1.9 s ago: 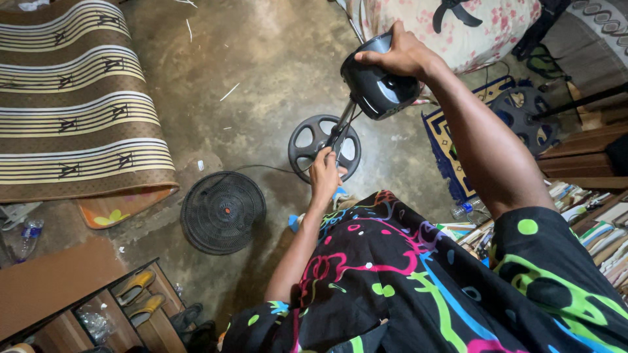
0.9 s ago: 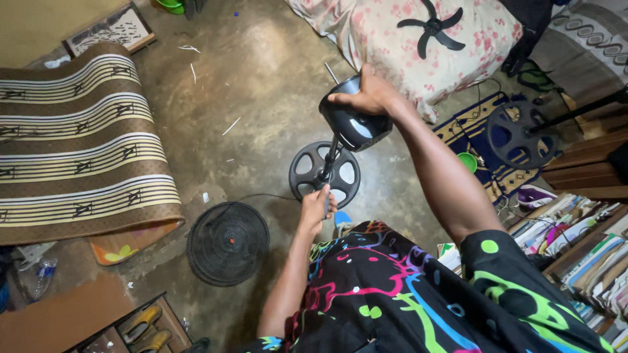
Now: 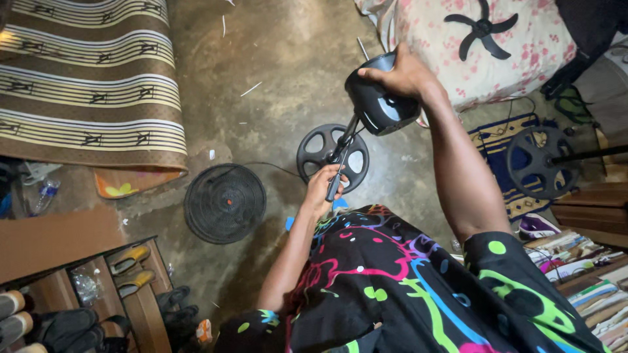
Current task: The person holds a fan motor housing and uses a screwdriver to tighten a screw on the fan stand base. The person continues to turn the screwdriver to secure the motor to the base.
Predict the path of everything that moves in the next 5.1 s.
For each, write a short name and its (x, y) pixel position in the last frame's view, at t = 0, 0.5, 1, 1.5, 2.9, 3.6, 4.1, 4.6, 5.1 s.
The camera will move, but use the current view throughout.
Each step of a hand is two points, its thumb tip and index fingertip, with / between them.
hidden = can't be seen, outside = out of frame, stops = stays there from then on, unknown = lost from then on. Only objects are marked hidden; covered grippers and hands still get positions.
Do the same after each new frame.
grey-handled screwdriver: (337, 178) (335, 173) (336, 170) (340, 172) (341, 168) (334, 162) (341, 167) (335, 163) (337, 162)
left hand: (333, 171)/(342, 167) (338, 173)/(339, 162) (337, 170)/(340, 160) (343, 173)/(343, 161) (342, 168)/(344, 159) (339, 165)/(328, 152) (340, 165)/(345, 156) (338, 169)/(336, 157) (340, 166)/(339, 156)

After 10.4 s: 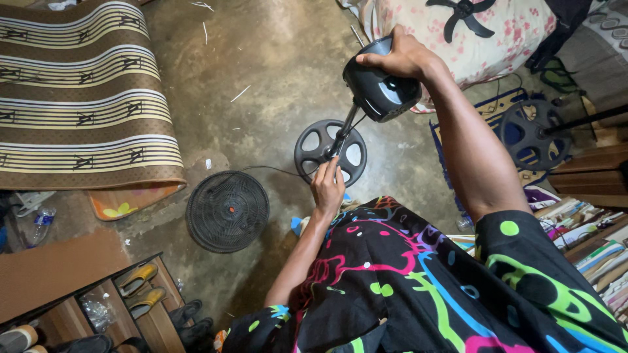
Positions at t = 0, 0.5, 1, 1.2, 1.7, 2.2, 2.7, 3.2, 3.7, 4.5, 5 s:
grey-handled screwdriver: (338, 162) (337, 162) (339, 162) (338, 162) (347, 166) (347, 171) (345, 170) (344, 171) (340, 167) stops
left hand: (338, 168)/(337, 157) (339, 168)/(337, 156) (340, 168)/(338, 157) (340, 168)/(338, 157) (350, 172)/(350, 162) (341, 170)/(346, 159) stops

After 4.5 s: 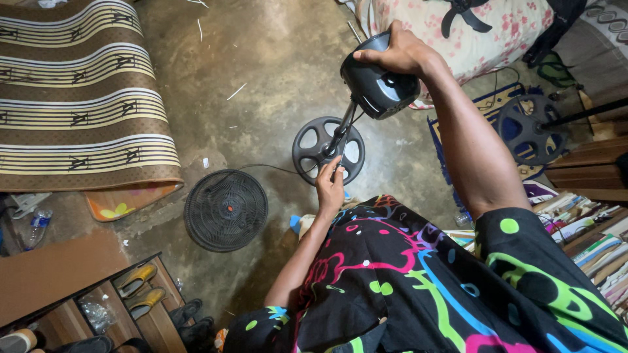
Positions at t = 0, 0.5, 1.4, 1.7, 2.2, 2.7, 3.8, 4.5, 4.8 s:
left hand: (341, 168)/(340, 158) (340, 168)/(341, 157) (341, 168)/(342, 158) (341, 168)/(341, 158) (349, 168)/(347, 157) (341, 167)/(341, 153) (333, 160)/(330, 152) (335, 161)/(337, 148) (338, 159)/(337, 144)

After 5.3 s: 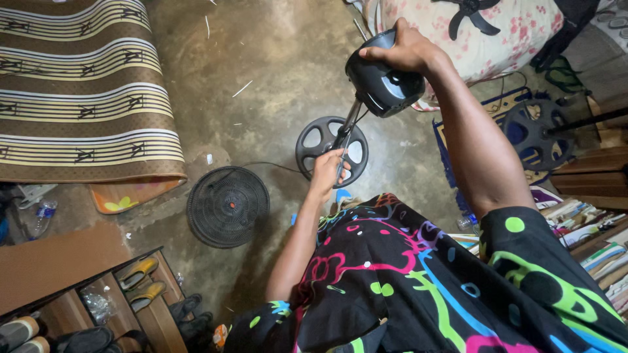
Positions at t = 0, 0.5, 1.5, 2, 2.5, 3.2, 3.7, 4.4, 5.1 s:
left hand: (338, 156)/(349, 150) (350, 160)/(350, 149) (342, 156)/(350, 151) (345, 149)/(342, 140) (339, 152)/(350, 146) (345, 157)/(349, 142) (351, 159)/(350, 141) (346, 160)/(347, 141) (341, 157)/(341, 136)
right hand: (365, 57)/(400, 32) (365, 56)/(399, 33) (365, 55)/(399, 31) (365, 53)/(400, 32) (365, 55)/(400, 34) (363, 54)/(399, 27) (362, 53)/(397, 30) (361, 54)/(397, 19) (361, 52)/(398, 28)

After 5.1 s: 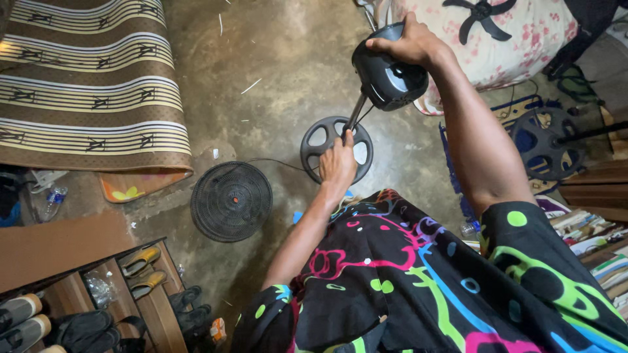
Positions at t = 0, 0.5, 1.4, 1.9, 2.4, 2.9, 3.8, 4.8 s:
grey-handled screwdriver: (347, 147) (345, 156) (350, 145) (345, 154) (350, 144) (352, 148) (352, 147) (301, 208)
black fan motor housing: (390, 67) (392, 69) (394, 67) (394, 67) (396, 67) (399, 66) (401, 68) (401, 75)
left hand: (347, 153)/(347, 132) (348, 150)/(348, 133) (357, 149)/(352, 129) (349, 147)/(354, 129) (346, 157)/(353, 129) (352, 144)/(357, 129) (353, 143)/(356, 131) (307, 185)/(303, 176)
right hand: (371, 48)/(409, 26) (374, 49)/(409, 28) (376, 46)/(413, 29) (377, 47)/(412, 29) (378, 47)/(416, 27) (382, 46)/(404, 30) (386, 49)/(416, 28) (383, 58)/(412, 33)

